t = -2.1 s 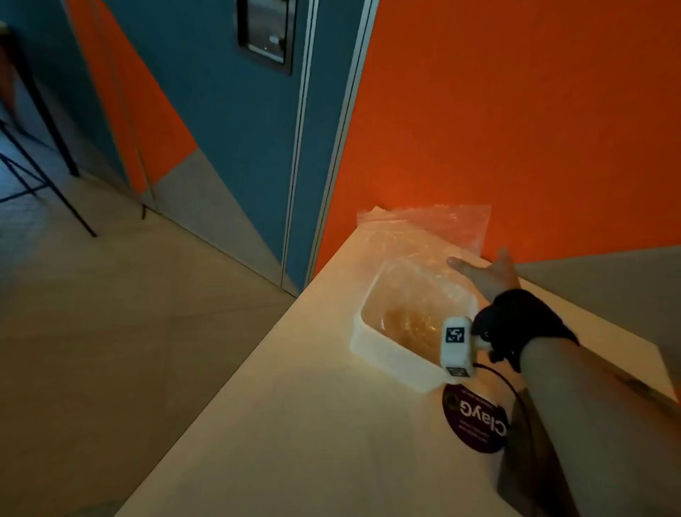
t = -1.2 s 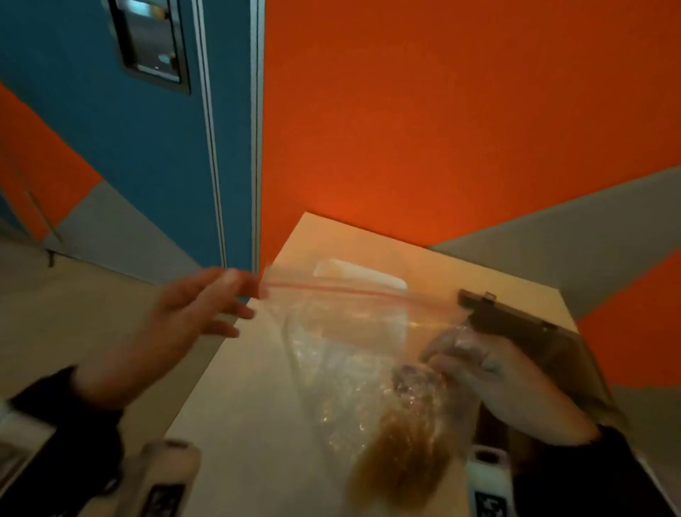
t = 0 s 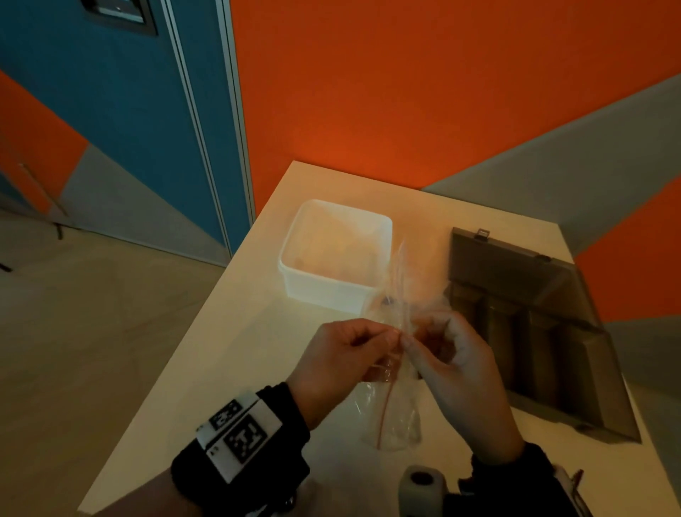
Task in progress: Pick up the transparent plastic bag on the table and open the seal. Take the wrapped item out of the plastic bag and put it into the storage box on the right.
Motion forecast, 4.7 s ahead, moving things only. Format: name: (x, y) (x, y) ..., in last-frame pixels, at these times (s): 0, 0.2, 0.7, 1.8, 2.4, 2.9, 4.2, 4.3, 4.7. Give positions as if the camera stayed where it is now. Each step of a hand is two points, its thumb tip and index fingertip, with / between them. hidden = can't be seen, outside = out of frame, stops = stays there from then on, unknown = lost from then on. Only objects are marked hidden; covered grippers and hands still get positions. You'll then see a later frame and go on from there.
transparent zip plastic bag: (395, 352) (393, 355) (399, 353) (394, 362) (390, 363) (381, 370) (403, 340) (409, 328) (414, 340)
left hand: (394, 333)/(409, 339) (397, 339)/(414, 346) (423, 360)/(430, 367) (399, 324)/(394, 343) (406, 331)/(417, 352) (428, 301)/(417, 286) (364, 272)/(371, 286) (376, 270)/(386, 285) (377, 299)/(387, 323)
right hand: (400, 333)/(409, 319) (413, 339)/(412, 324) (428, 343)/(410, 354) (393, 345)/(390, 357) (426, 324)/(416, 326) (418, 324)/(422, 333) (493, 324)/(476, 322) (501, 314)/(465, 306) (479, 322)/(446, 324)

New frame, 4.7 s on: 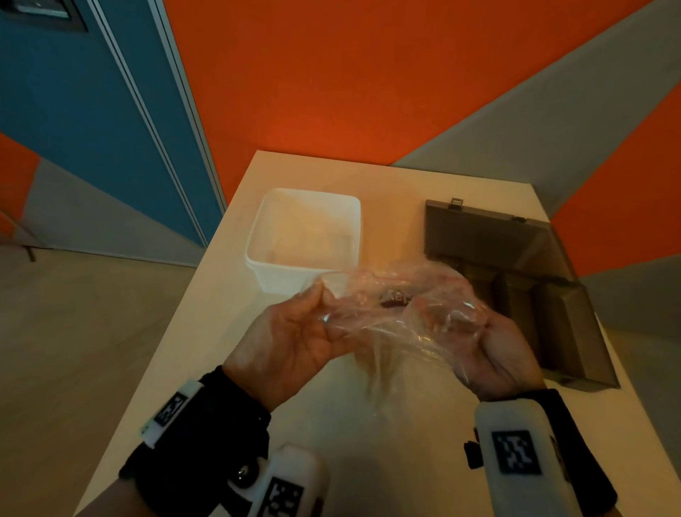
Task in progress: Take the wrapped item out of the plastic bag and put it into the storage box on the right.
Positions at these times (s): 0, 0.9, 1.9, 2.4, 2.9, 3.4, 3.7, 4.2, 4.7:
transparent zip plastic bag: (398, 318) (386, 363) (381, 334) (381, 324) (389, 345) (363, 354) (360, 348) (356, 377) (356, 382)
left hand: (330, 283)/(340, 307) (337, 323)/(347, 338) (336, 325)/(352, 261) (344, 319)/(355, 331) (328, 312)/(311, 361) (338, 289)/(338, 307) (301, 291)/(315, 307) (319, 320)/(321, 345) (319, 335)/(318, 353)
right hand: (443, 293)/(415, 299) (417, 307)/(392, 304) (407, 322)/(396, 333) (428, 295)/(413, 275) (432, 300)/(407, 310) (374, 318)/(396, 279) (410, 363)/(417, 302) (371, 374)/(365, 369) (344, 425)/(340, 384)

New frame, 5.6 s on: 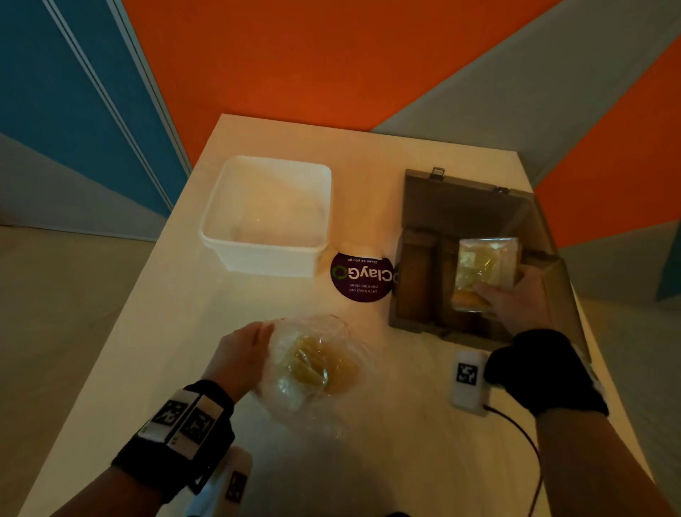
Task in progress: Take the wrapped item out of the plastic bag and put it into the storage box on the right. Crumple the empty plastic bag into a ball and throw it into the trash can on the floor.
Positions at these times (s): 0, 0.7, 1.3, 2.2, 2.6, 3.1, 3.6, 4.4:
transparent zip plastic bag: (315, 369) (323, 366) (330, 352) (324, 364) (321, 363) (326, 365) (336, 339) (355, 357)
stack of wrapped yellow packets: (485, 274) (466, 264) stops
stack of wrapped yellow packets: (319, 364) (319, 364) (322, 339) (456, 251) (422, 255) stops
left hand: (269, 316)/(276, 322) (276, 311)/(281, 337) (299, 316)/(315, 321) (269, 318)/(276, 325) (266, 315)/(272, 318) (275, 317)/(280, 319) (271, 290)/(290, 296) (285, 365)/(290, 317)
right hand: (469, 283)/(495, 269) (445, 272)/(466, 254) (307, 365)/(327, 320) (448, 257)/(465, 245) (426, 249)/(450, 224) (452, 265)/(481, 260) (393, 313)/(424, 272) (425, 326)/(413, 324)

